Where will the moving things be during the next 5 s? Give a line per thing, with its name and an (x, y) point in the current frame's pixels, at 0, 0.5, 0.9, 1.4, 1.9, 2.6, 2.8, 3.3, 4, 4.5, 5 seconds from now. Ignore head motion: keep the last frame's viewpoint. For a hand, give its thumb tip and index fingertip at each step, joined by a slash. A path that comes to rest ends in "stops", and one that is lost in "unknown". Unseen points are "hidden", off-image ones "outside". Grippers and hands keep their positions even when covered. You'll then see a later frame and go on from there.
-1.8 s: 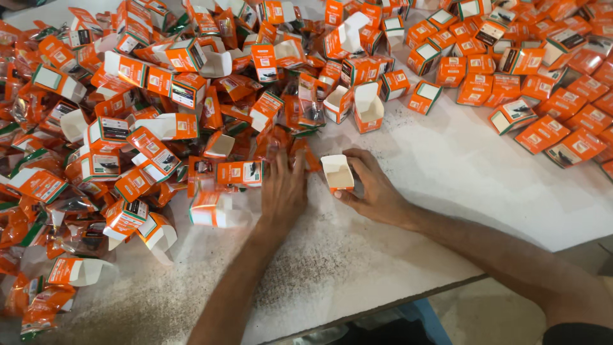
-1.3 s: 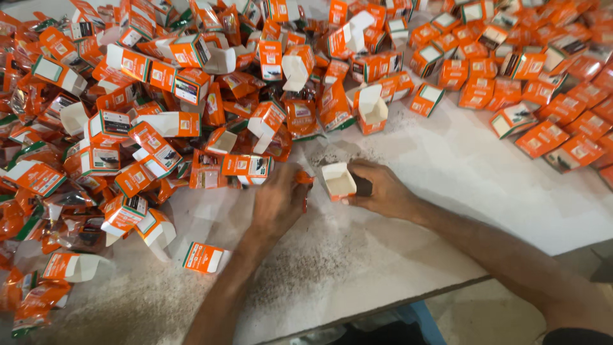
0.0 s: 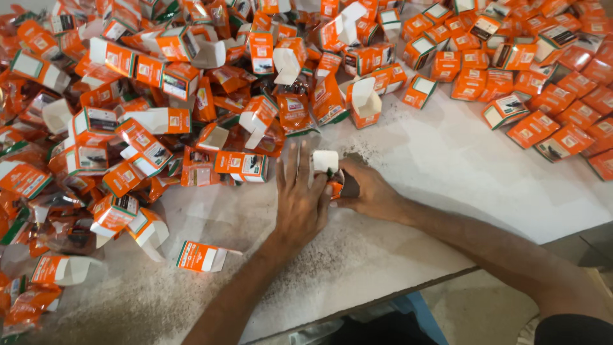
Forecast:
small orange carton: (329, 174) (326, 177) (324, 179) (329, 185) (334, 181) (474, 107) stops
small orange carton: (364, 103) (364, 103) (364, 103) (364, 103) (364, 103) (374, 125) (353, 146) (329, 173) (324, 178) stops
orange and clear plastic pouch: (328, 102) (328, 102) (328, 102) (328, 102) (328, 102) (333, 104) (324, 142) (323, 175) (326, 182) (324, 186) hidden
left hand: (327, 186)/(323, 174) (324, 175)/(318, 168) (323, 178)/(324, 174) (329, 198)/(326, 181) (335, 206)/(330, 195) (338, 130)/(334, 99) (322, 163)/(320, 130) (329, 196)/(331, 180) (323, 175)/(311, 163) (310, 182)/(320, 175) (321, 176)/(320, 168)
right hand: (333, 204)/(329, 169) (337, 200)/(335, 166) (338, 199)/(336, 171) (336, 197)/(341, 172) (343, 197)/(337, 181) (369, 147)/(376, 135) (350, 170)/(369, 130) (335, 203)/(350, 134) (332, 206)/(342, 150) (338, 203)/(331, 185) (338, 202)/(334, 184)

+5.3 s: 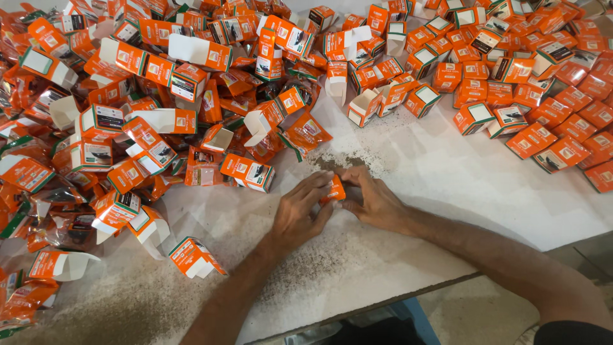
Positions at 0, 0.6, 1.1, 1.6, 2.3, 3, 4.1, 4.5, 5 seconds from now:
small orange carton: (332, 189) (336, 180) (450, 114) stops
small orange carton: (247, 172) (247, 172) (330, 183) (341, 171) (326, 178) (323, 181) (328, 187) (328, 183) (423, 111)
small orange carton: hidden hidden hidden hidden hidden (296, 163) (296, 163) (296, 163) (338, 175)
orange and clear plastic pouch: (305, 133) (305, 133) (305, 133) (313, 148) (328, 181) (323, 185) hidden hidden hidden
left hand: (332, 202)/(329, 190) (312, 204)/(318, 185) (328, 172)/(316, 168) (304, 157)/(310, 137) (331, 193)/(327, 181) (319, 186)/(316, 165) (330, 196)/(326, 186) (331, 204)/(328, 192) (322, 183)/(323, 169)
right hand: (339, 205)/(345, 177) (351, 192)/(347, 185) (340, 199)/(335, 160) (345, 194)/(345, 164) (337, 206)/(335, 174) (337, 203)/(328, 178) (336, 204)/(341, 179) (342, 200)/(340, 191) (335, 187)/(333, 153)

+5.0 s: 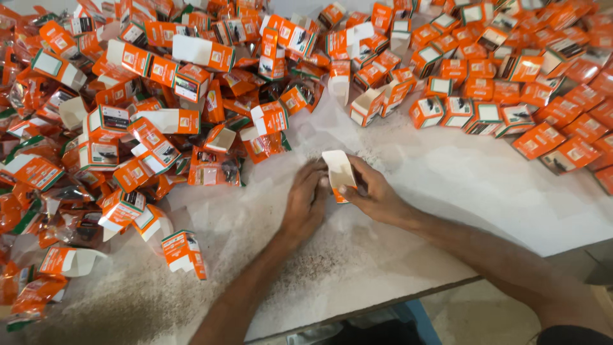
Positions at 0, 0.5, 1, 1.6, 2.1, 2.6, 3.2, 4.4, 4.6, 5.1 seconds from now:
small orange carton: (339, 176) (333, 171) (326, 168) (326, 169) (324, 172) (325, 175) (329, 179) (397, 123) (449, 140) (449, 140)
small orange carton: (270, 118) (270, 118) (270, 118) (270, 118) (270, 118) (270, 118) (270, 118) (270, 118) (321, 149) (325, 185)
orange and clear plastic pouch: (265, 146) (269, 149) (326, 176) (329, 170) (325, 173) hidden hidden hidden hidden hidden
left hand: (325, 184)/(326, 170) (286, 161)/(286, 139) (323, 188)/(325, 166) (327, 170)/(315, 149) (327, 171)/(327, 163) (320, 171)/(325, 166) (332, 186)/(330, 177) (310, 159)/(299, 137) (321, 157)/(314, 138) (236, 187)/(247, 167)
right hand: (338, 188)/(336, 154) (339, 190)/(335, 156) (333, 195)/(332, 164) (332, 196)/(332, 159) (334, 191)/(344, 155) (335, 194)/(330, 175) (336, 191)/(347, 163) (397, 141)/(392, 121) (359, 173)/(360, 133) (328, 204)/(329, 170)

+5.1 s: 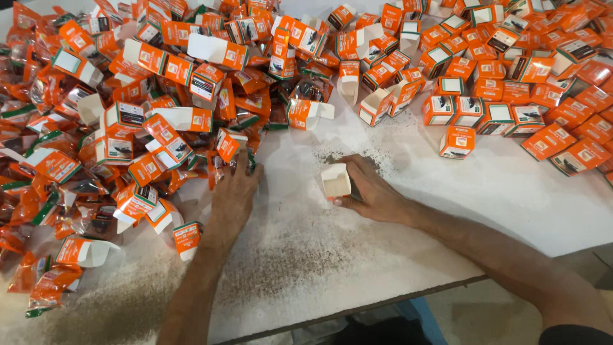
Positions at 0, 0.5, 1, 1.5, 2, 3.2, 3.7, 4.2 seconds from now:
small orange carton: (335, 181) (338, 188) (331, 172) (331, 175) (329, 176) (353, 158) (410, 97) (410, 97)
small orange carton: (230, 145) (323, 130) (323, 130) (323, 130) (323, 130) (323, 130) (352, 162) (346, 174)
orange and clear plastic pouch: (228, 169) (334, 180) (339, 185) (334, 179) (329, 179) hidden hidden hidden
orange and clear plastic pouch: hidden (246, 143) (246, 143) (246, 143) (246, 143) (246, 143) (246, 143) (271, 145)
left hand: (245, 185)/(255, 165) (325, 200)/(326, 180) (339, 203)/(338, 181) (338, 178)/(326, 162) (318, 177)/(325, 169) (328, 182)/(326, 160) (301, 160)/(296, 147) (273, 156)/(265, 140)
right hand: (336, 203)/(337, 169) (345, 204)/(341, 172) (339, 204)/(340, 170) (341, 200)/(342, 164) (345, 197)/(339, 169) (366, 172)/(365, 159) (349, 184)/(354, 153) (347, 191)/(345, 161)

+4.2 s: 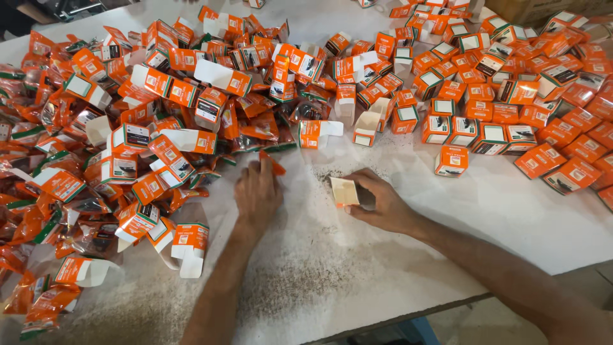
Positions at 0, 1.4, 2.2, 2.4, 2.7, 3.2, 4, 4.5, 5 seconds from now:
small orange carton: (344, 193) (328, 192) (339, 196) (338, 196) (342, 197) (426, 122) (413, 145) stops
small orange carton: (318, 133) (318, 133) (318, 133) (318, 133) (318, 133) (309, 129) (344, 177) stops
orange and clear plastic pouch: (271, 165) (327, 195) hidden hidden hidden hidden hidden hidden hidden
orange and clear plastic pouch: hidden hidden (308, 113) (308, 113) (308, 113) (308, 113) (318, 143) (346, 191) (343, 189)
left hand: (273, 175)/(266, 160) (329, 194)/(330, 186) (336, 209)/(336, 194) (336, 205)/(336, 196) (341, 216)/(335, 211) (318, 139)/(315, 126) (320, 150)/(325, 134) (338, 204)/(342, 183) (341, 192)/(343, 184)
right hand: (346, 210)/(344, 180) (338, 214)/(336, 190) (340, 210)/(350, 187) (341, 211)/(349, 186) (341, 213)/(339, 183) (355, 188)/(374, 142) (346, 202)/(346, 175) (346, 210)/(347, 185) (340, 212)/(341, 180)

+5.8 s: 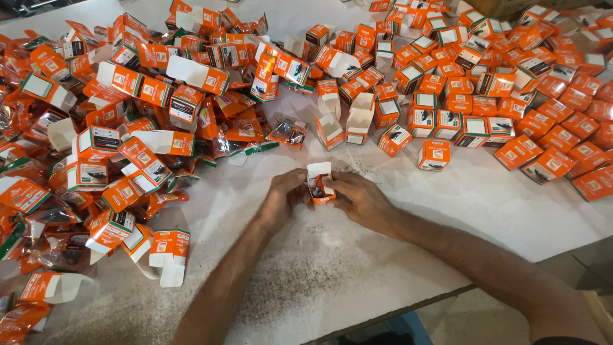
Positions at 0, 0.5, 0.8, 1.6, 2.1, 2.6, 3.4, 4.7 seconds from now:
small orange carton: (321, 184) (325, 189) (325, 189) (416, 102) hidden hidden hidden hidden
small orange carton: (329, 131) (329, 131) (329, 131) (329, 131) (338, 166) (334, 175) (319, 180) (322, 177)
orange and clear plastic pouch: (287, 132) (287, 132) (287, 132) (287, 132) (288, 138) (286, 157) (328, 186) hidden
left hand: (307, 182)/(317, 179) (326, 200)/(326, 180) (327, 197)/(324, 188) (336, 163)/(326, 135) (308, 146)/(308, 126) (297, 166)/(285, 153) (320, 185)/(308, 165) (312, 179)/(321, 175)
right hand: (328, 205)/(324, 182) (329, 202)/(337, 178) (330, 203)/(337, 178) (381, 143)/(400, 122) (330, 198)/(337, 154) (331, 203)/(330, 175) (329, 207)/(328, 178) (336, 202)/(323, 180)

